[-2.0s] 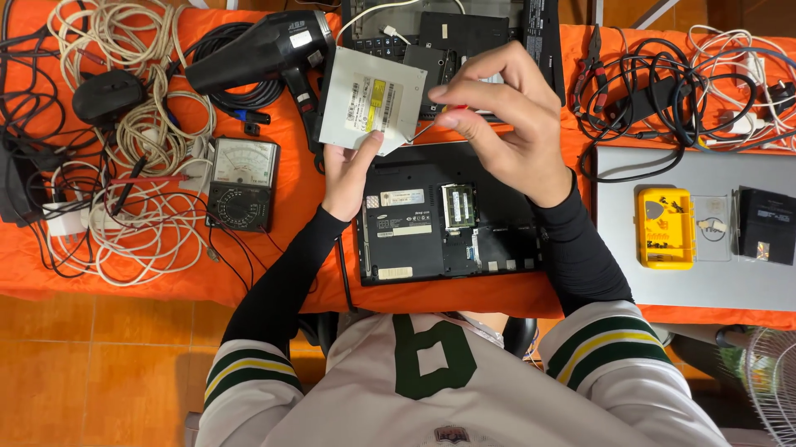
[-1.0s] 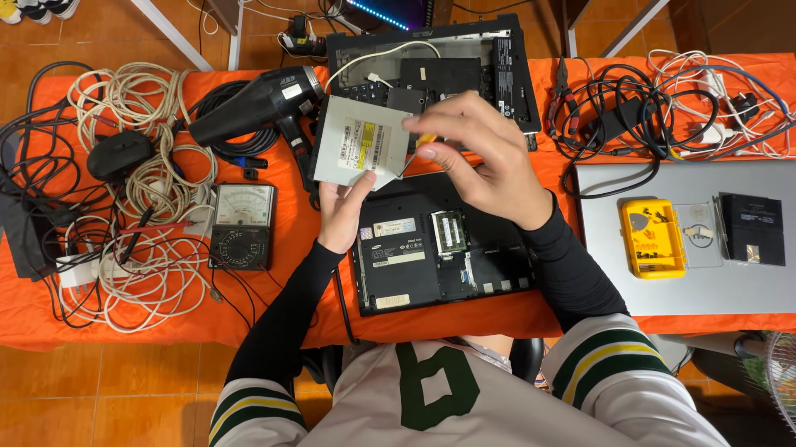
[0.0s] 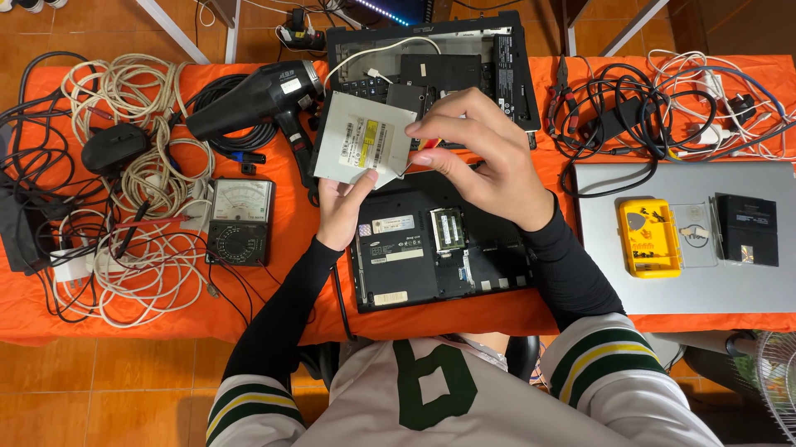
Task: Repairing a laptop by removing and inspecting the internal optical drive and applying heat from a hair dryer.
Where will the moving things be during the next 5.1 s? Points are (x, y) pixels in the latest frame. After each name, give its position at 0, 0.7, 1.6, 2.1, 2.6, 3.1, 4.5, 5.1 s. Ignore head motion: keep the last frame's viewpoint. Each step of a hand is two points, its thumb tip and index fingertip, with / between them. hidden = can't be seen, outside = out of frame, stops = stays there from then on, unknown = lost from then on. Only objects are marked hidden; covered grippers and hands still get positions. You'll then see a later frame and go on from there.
right hand: (417, 160)/(417, 128) (419, 155)/(409, 120) (417, 168)/(411, 138) (420, 163)/(415, 134) (424, 155)/(422, 122) (426, 150)/(425, 114) (431, 140)/(437, 115) (434, 145)/(439, 113)

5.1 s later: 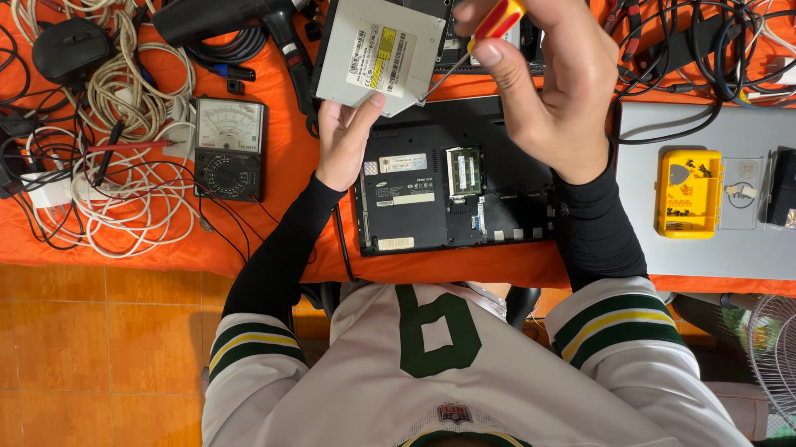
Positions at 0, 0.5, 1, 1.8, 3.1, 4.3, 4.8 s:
left hand: (376, 101)/(376, 77) (381, 104)/(385, 85) (383, 103)/(384, 81) (385, 105)/(387, 83) (384, 109)/(386, 88) (383, 109)/(383, 87) (365, 87)/(363, 55)
right hand: (476, 55)/(491, 5) (465, 56)/(486, 4) (462, 61)/(484, 12) (464, 65)/(485, 14) (468, 63)/(477, 10) (495, 46)/(503, 17) unknown

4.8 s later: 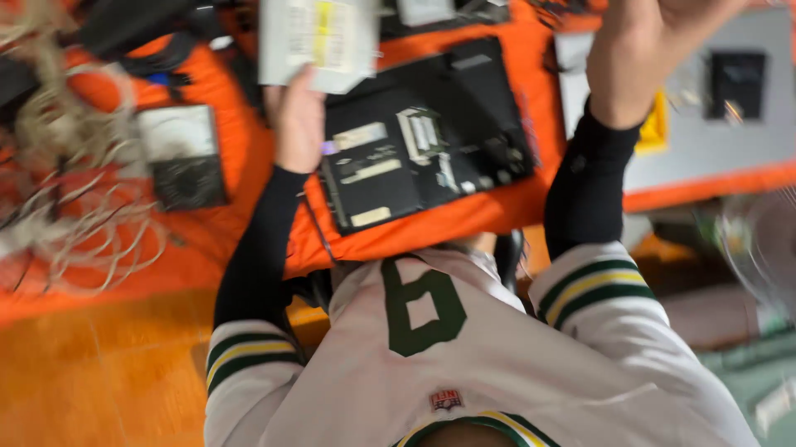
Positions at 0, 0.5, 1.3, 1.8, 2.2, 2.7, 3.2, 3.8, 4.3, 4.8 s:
silver optical drive: (318, 37) (304, 11) (308, 11) (312, 13) (304, 24) (302, 31) (304, 29) (290, 24) (289, 28) (296, 26)
red and yellow screwdriver: hidden hidden (790, 118) hidden hidden hidden hidden hidden hidden outside
left hand: (306, 76)/(296, 47) (296, 50)/(280, 17) (302, 55)/(284, 18) (302, 56)/(284, 19) (293, 66)/(275, 29) (288, 71)/(278, 36) (293, 70)/(278, 31) (286, 70)/(270, 35) (300, 68)/(299, 46) (307, 69)/(305, 48)

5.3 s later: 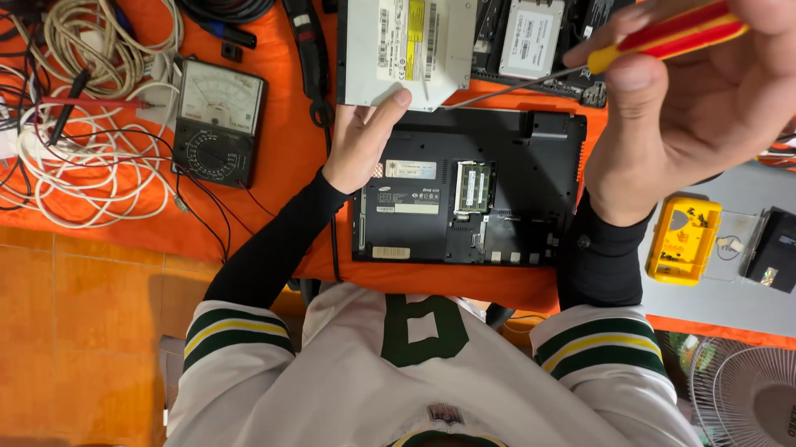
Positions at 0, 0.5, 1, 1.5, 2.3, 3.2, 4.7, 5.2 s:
silver optical drive: (407, 43) (417, 45) (419, 50) (414, 56) (415, 60) (426, 62) stops
red and yellow screwdriver: (599, 61) (582, 58) (572, 67) (544, 68) (519, 86) (522, 68) (505, 74) (502, 83)
left hand: (403, 102)/(409, 77) (412, 102)/(420, 76) (415, 103)/(422, 82) (412, 109)/(422, 91) (411, 107)/(415, 89) (422, 123)/(426, 97) (423, 126)/(426, 102) (424, 126)/(426, 104)
right hand: (573, 76)/(653, 32) (527, 161)/(562, 148) (532, 187)/(567, 176) (532, 74)/(614, 24) (530, 91)/(584, 45) (524, 65)/(569, 14) (511, 72)/(537, 5) (484, 94)/(523, 23)

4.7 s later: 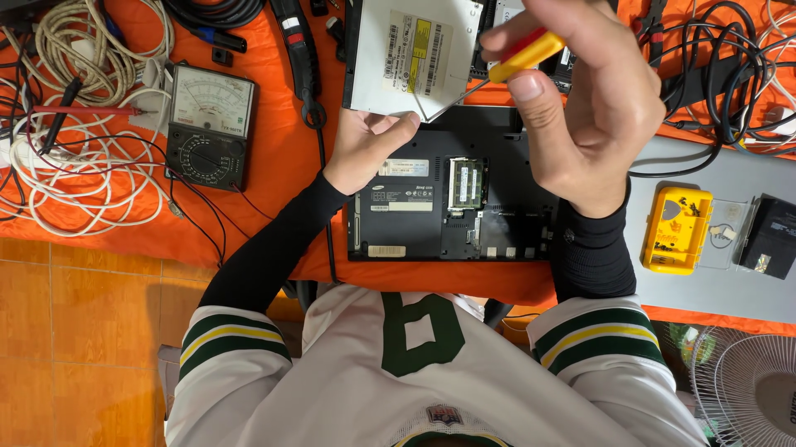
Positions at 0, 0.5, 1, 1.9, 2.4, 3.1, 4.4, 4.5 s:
red and yellow screwdriver: (500, 73) (497, 84) (498, 87) (520, 95) (522, 101) (514, 100) (511, 113) (508, 112)
right hand: (506, 70)/outside (478, 95)/(520, 18) (477, 99)/(522, 29) (509, 100)/(530, 42) (523, 98)/(541, 34) (494, 112)/(520, 63) (481, 139)/(499, 73) (482, 131)/(499, 81)

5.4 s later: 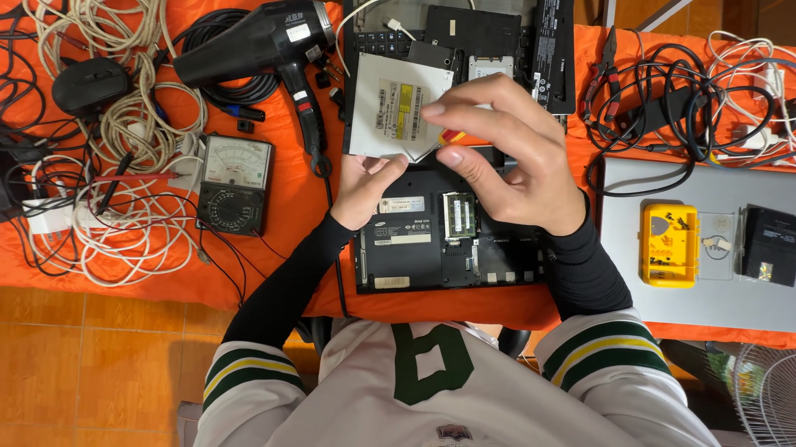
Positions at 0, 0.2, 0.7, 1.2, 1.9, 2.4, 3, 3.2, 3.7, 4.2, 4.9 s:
red and yellow screwdriver: (446, 139) (448, 141) (450, 142) (453, 137) (458, 124) stops
right hand: (438, 153)/(433, 115) (436, 155)/(433, 119) (435, 161)/(437, 118) (436, 157)/(438, 111) (449, 136)/(448, 90) (447, 140)/(445, 96) (448, 141)/(443, 98) stops

